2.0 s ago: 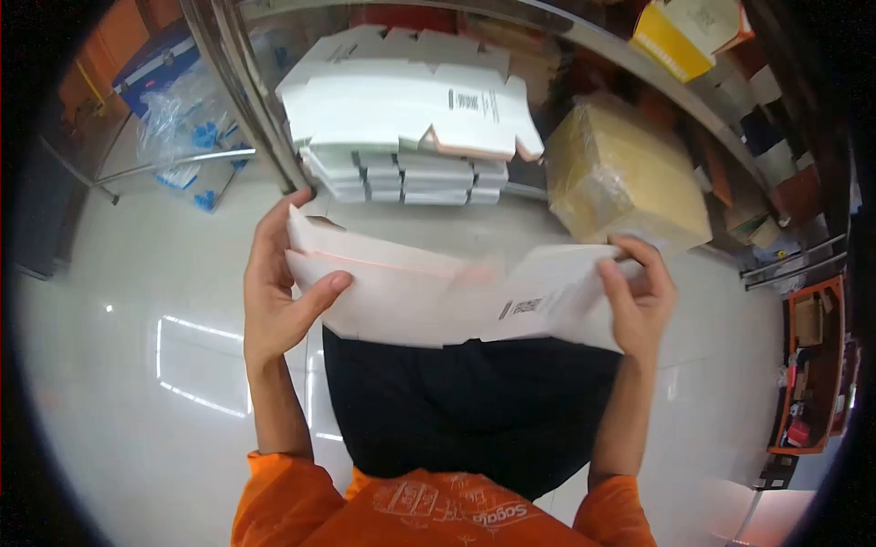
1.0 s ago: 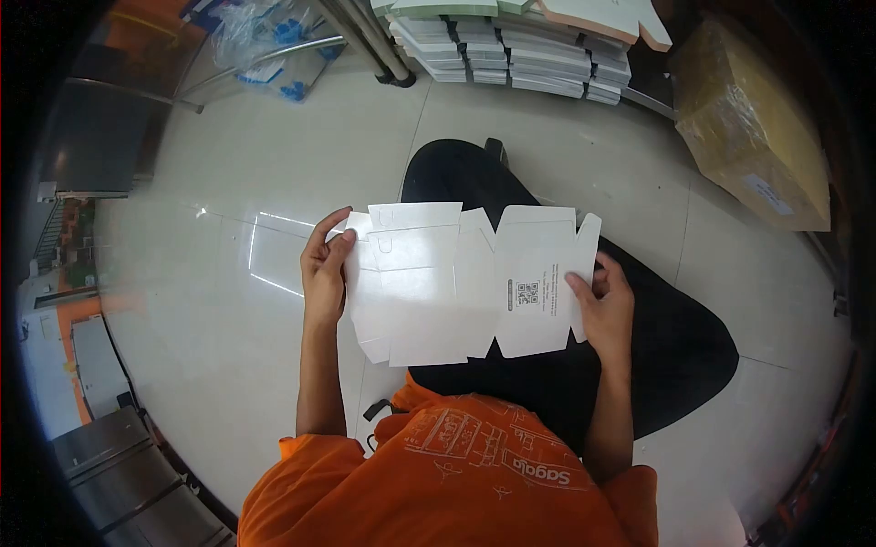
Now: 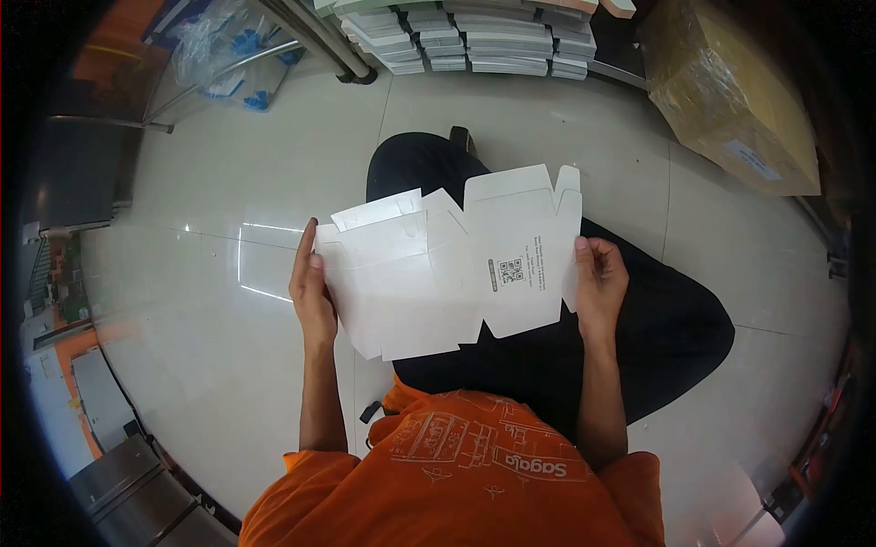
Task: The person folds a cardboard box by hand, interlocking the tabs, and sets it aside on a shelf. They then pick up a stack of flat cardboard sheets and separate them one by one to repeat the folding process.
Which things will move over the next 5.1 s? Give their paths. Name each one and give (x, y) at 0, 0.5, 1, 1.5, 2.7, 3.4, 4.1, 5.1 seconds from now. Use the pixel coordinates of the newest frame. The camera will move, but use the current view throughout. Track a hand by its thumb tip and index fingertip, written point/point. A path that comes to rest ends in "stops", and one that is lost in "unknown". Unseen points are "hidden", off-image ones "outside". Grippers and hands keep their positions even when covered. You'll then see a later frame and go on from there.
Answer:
bunch of flat printed cardboard box blanks: (456, 269) (456, 267) (452, 275) (470, 255) (477, 282) (512, 264) (488, 298) (560, 224)
left hand: (328, 252)/(304, 220) (323, 231)/(314, 221) (348, 250)/(339, 225) (374, 297)/(372, 255) (435, 178)/(493, 193) (392, 247)/(475, 213) (382, 201)/(450, 166) (389, 224)/(451, 194)
right hand: (580, 239)/(582, 239) (556, 262)/(585, 212) (561, 249)/(565, 236) (574, 252)/(586, 236) (523, 305)/(525, 269) (615, 243)/(620, 235) (593, 239)/(606, 212) (675, 230)/(680, 224)

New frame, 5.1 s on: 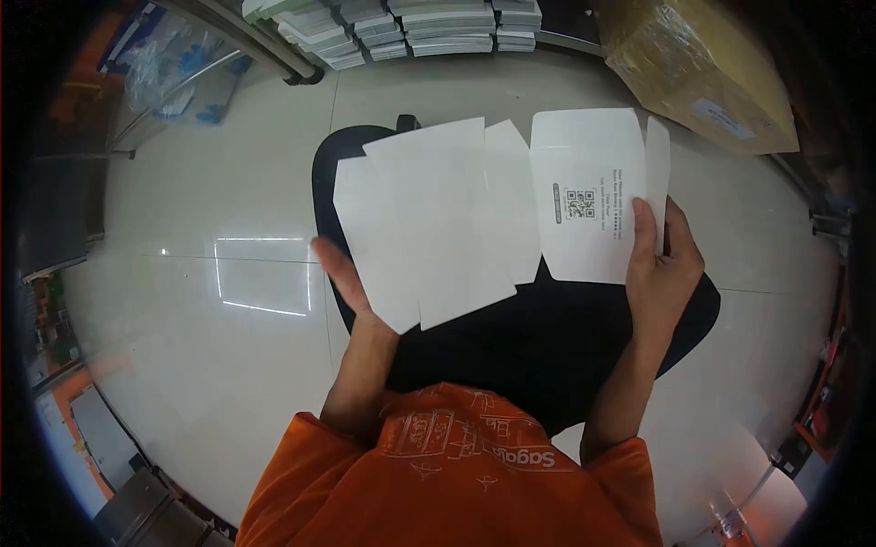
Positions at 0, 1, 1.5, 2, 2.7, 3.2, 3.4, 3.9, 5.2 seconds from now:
bunch of flat printed cardboard box blanks: (509, 208) (465, 230) (493, 219) (514, 225) (536, 231) (501, 231) (456, 206) (433, 289) (413, 320)
left hand: (329, 229)/(392, 189) (441, 213)/(454, 192) (393, 193)/(442, 175) (398, 305)/(447, 216) (471, 236)/(465, 214) (435, 234)/(435, 227) (406, 244)/(397, 221) (313, 307)/(312, 267) (315, 302)/(367, 271)
right hand: (643, 201)/(648, 194) (508, 315)/(517, 299) (559, 299)/(568, 290) (628, 277)/(624, 260) (671, 294)/(670, 264) (619, 221)/(611, 207) (611, 224)/(602, 198) (500, 216)/(494, 185) (423, 258)/(434, 219)

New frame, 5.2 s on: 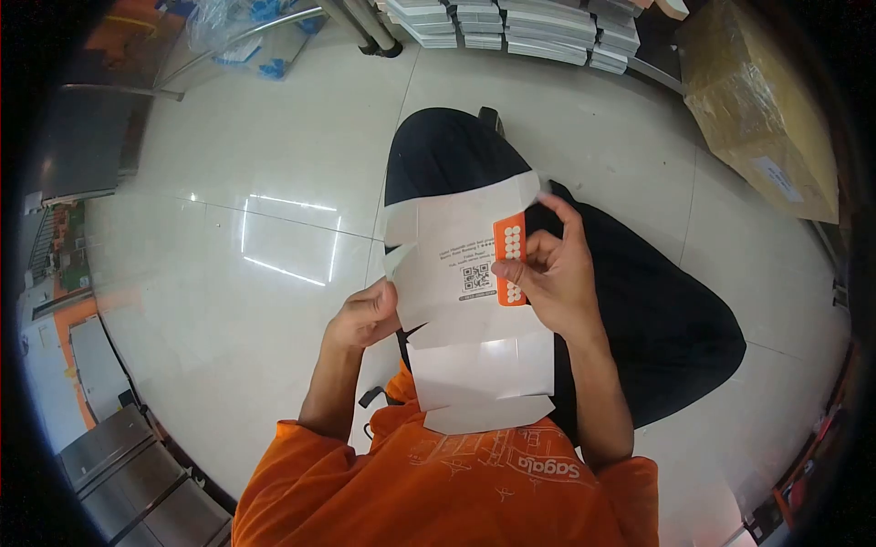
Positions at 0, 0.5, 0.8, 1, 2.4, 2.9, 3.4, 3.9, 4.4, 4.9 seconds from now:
bunch of flat printed cardboard box blanks: (476, 315) (481, 312) (480, 318) (484, 318) (505, 320) stops
left hand: (381, 279)/(434, 256) (427, 262)/(449, 229) (448, 246)/(460, 238) (456, 266)/(464, 243) (462, 223)/(466, 193) (469, 233)/(477, 204) (473, 251)/(478, 218) (465, 256)/(474, 227) (466, 256)/(483, 206) (490, 231)/(497, 203)
right hand: (499, 255)/(514, 219) (502, 260)/(517, 214) (521, 272)/(508, 253) (532, 258)/(519, 241) (627, 229)/(563, 209) (546, 236)/(565, 193) (563, 237)/(589, 231) (565, 240)/(579, 220) (536, 252)/(562, 206) (566, 244)/(575, 214)

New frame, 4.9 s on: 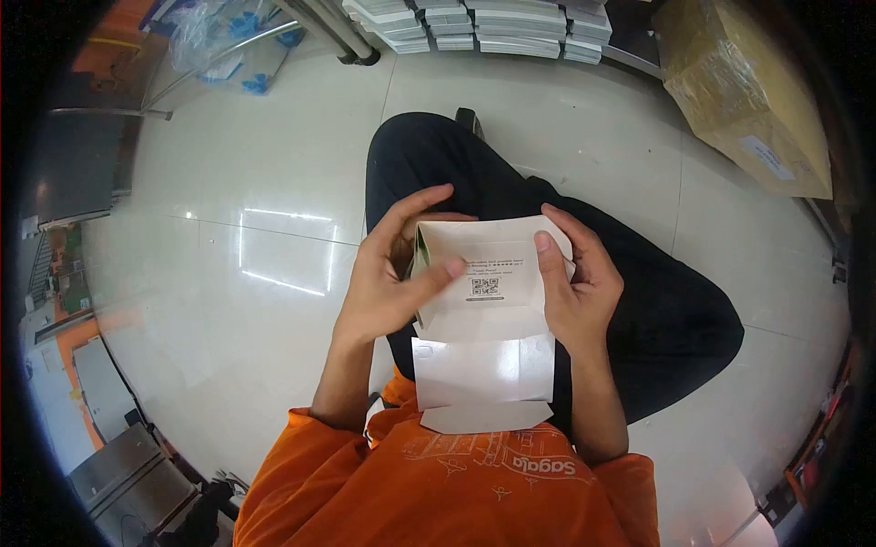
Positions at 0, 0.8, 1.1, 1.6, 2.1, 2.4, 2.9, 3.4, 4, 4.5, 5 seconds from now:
bunch of flat printed cardboard box blanks: (483, 320) (479, 323) (483, 324) (488, 325) (490, 325) (489, 324) (489, 326) (491, 325) (451, 231) (457, 266) (471, 261)
left hand: (459, 229)/(465, 201) (448, 233)/(442, 217) (459, 242)/(458, 225) (459, 245)/(466, 220) (460, 276)/(465, 214) (423, 260)/(452, 240) (479, 254)/(486, 235) (480, 233)/(480, 229) (325, 219)/(357, 190) (415, 260)/(421, 241) (444, 279)/(442, 249)
right hand: (541, 237)/(548, 206) (510, 251)/(516, 241) (514, 250)/(524, 237) (532, 238)/(535, 223) (535, 223)/(541, 212) (538, 220)/(542, 212) (532, 228)/(538, 217) (529, 229)/(530, 218) (522, 256)/(519, 239) (511, 256)/(519, 249) (502, 250)/(519, 252)

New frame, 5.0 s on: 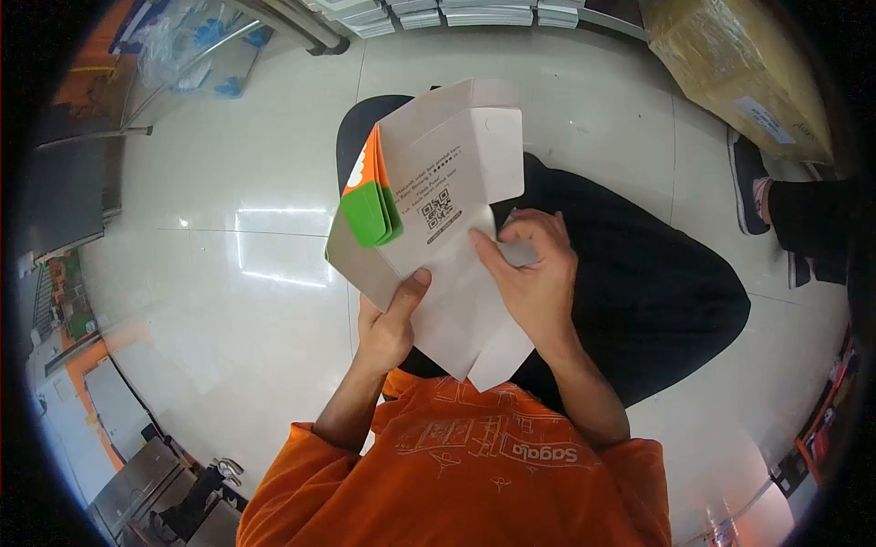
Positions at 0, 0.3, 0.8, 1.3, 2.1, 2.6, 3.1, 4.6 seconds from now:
bunch of flat printed cardboard box blanks: (452, 250) (441, 249) (479, 236) (478, 233) (481, 236) (475, 235) (466, 203) (505, 191)
left hand: (423, 273)/(420, 240) (397, 251)/(398, 223) (351, 220)/(430, 204) (425, 243)/(443, 234) (382, 256)/(419, 228) (435, 242)/(434, 242) (435, 202)/(430, 207) (365, 248)/(442, 225)
right hand: (485, 236)/(503, 236) (509, 238)/(513, 232) (525, 240)/(525, 233) (526, 238)/(531, 226) (531, 235)/(539, 227) (524, 240)/(529, 223) (536, 233)/(532, 222) (523, 249)/(544, 211)

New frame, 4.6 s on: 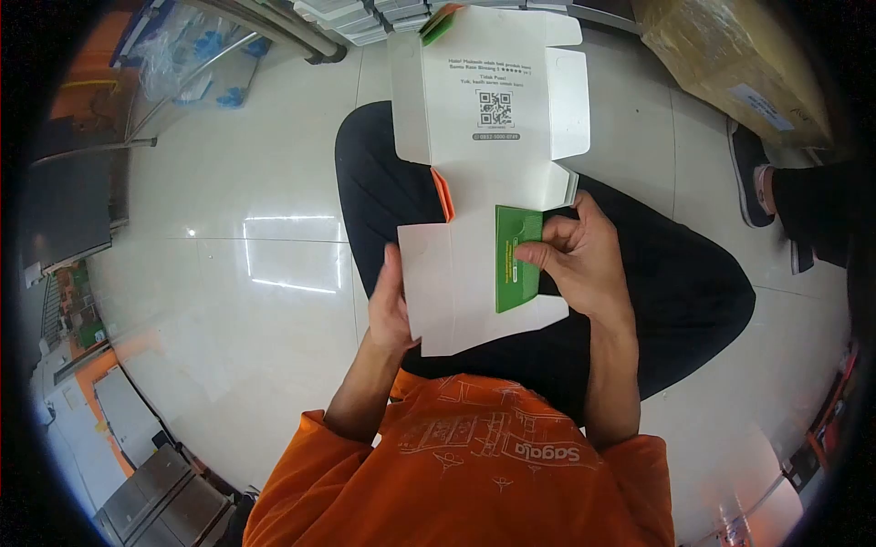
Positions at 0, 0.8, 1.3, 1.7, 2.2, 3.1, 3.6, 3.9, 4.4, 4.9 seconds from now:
bunch of flat printed cardboard box blanks: (495, 187) (446, 211) (481, 163) (486, 169) (486, 167) (495, 169) (476, 188) (467, 198) (499, 316) (405, 201)
left hand: (361, 248)/(434, 223) (466, 288)/(475, 252) (418, 282)/(448, 220) (444, 267)/(466, 251) (472, 261)/(484, 262) (466, 264)/(480, 258) (458, 241)/(472, 240) (458, 243)/(445, 198) (438, 280)/(453, 253) (439, 239)/(418, 206)
right hand: (516, 244)/(537, 206) (537, 248)/(528, 233) (544, 216)/(538, 200) (544, 222)/(539, 204) (551, 223)/(544, 208) (560, 226)/(554, 210) (552, 245)/(545, 228) (543, 250)/(535, 221) (550, 259)/(526, 203) (536, 210)/(531, 215)

